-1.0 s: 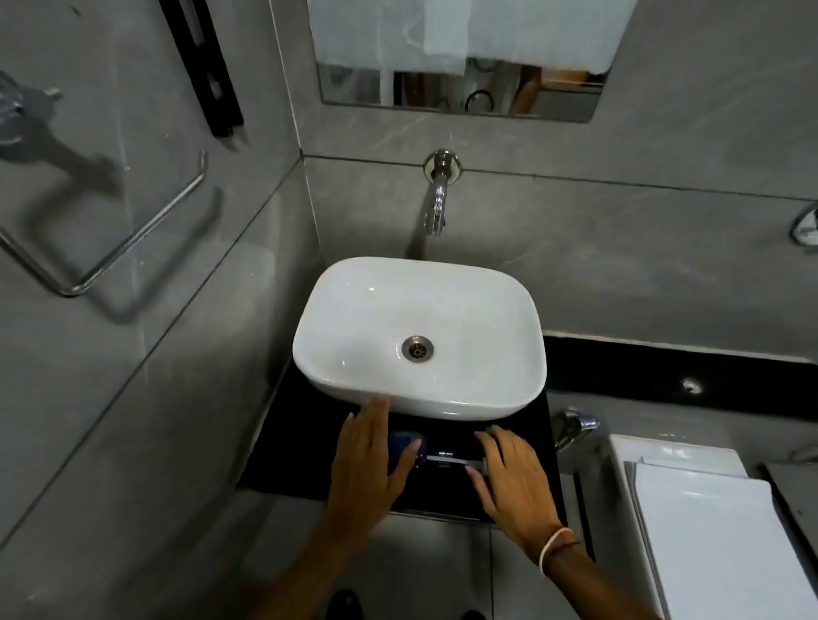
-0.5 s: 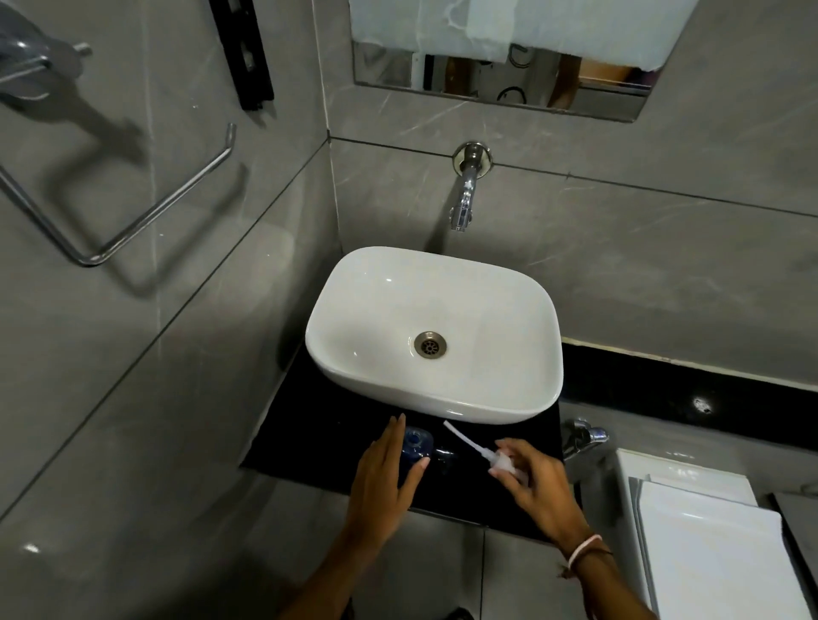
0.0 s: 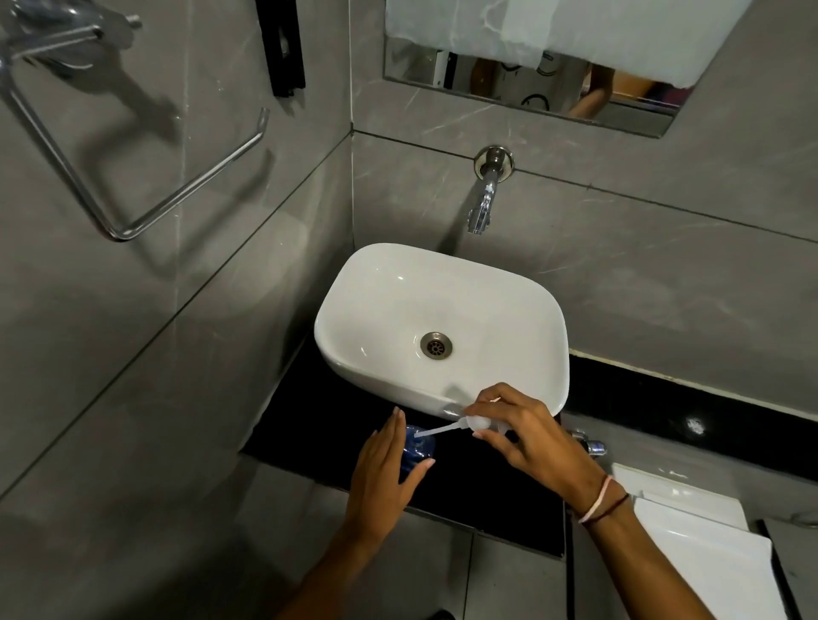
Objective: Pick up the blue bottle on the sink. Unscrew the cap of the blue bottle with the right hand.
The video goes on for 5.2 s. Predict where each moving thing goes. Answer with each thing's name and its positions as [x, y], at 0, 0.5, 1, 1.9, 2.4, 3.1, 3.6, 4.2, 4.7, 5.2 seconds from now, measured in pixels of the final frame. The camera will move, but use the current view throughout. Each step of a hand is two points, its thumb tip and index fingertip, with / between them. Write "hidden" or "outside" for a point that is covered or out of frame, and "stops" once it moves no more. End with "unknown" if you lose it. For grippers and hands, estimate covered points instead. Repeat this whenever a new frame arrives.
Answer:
white pump cap with tube: [468, 423] [430, 425] [417, 432] stops
right hand: [477, 429]/[462, 416] [443, 416]/[409, 402] [421, 446]/[417, 440] [409, 453]/[414, 432] [409, 454]/[415, 430] [415, 449]/[418, 425] [410, 450]/[413, 422] [414, 442]/[410, 426] stops

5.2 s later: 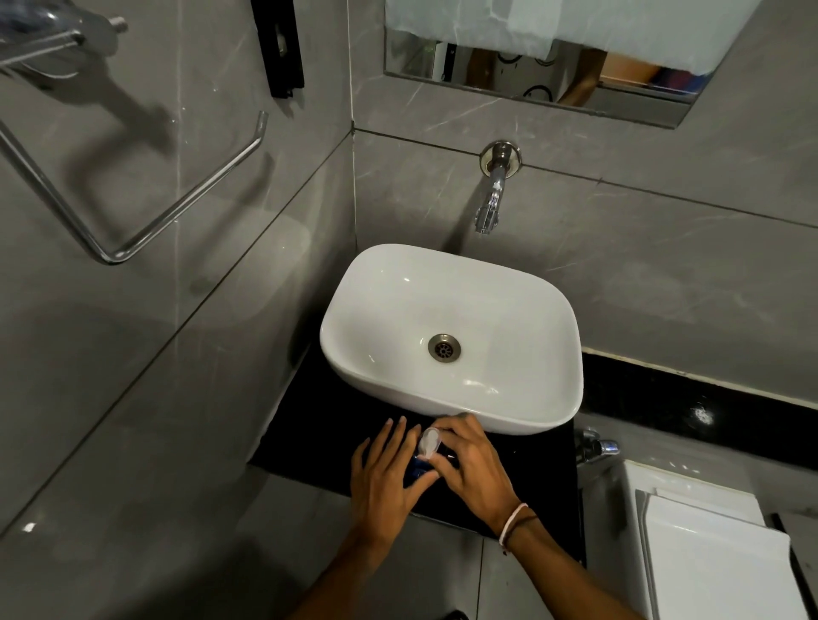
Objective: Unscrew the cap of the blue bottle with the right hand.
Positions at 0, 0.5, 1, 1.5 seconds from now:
small blue bottle: [421, 464] [422, 461] [421, 462] [405, 448]
white pump cap with tube: [429, 442] [430, 442] [429, 443] [411, 435]
left hand: [436, 470]/[413, 434] [435, 475]/[414, 434] [437, 470]/[414, 433] [419, 467]/[385, 433]

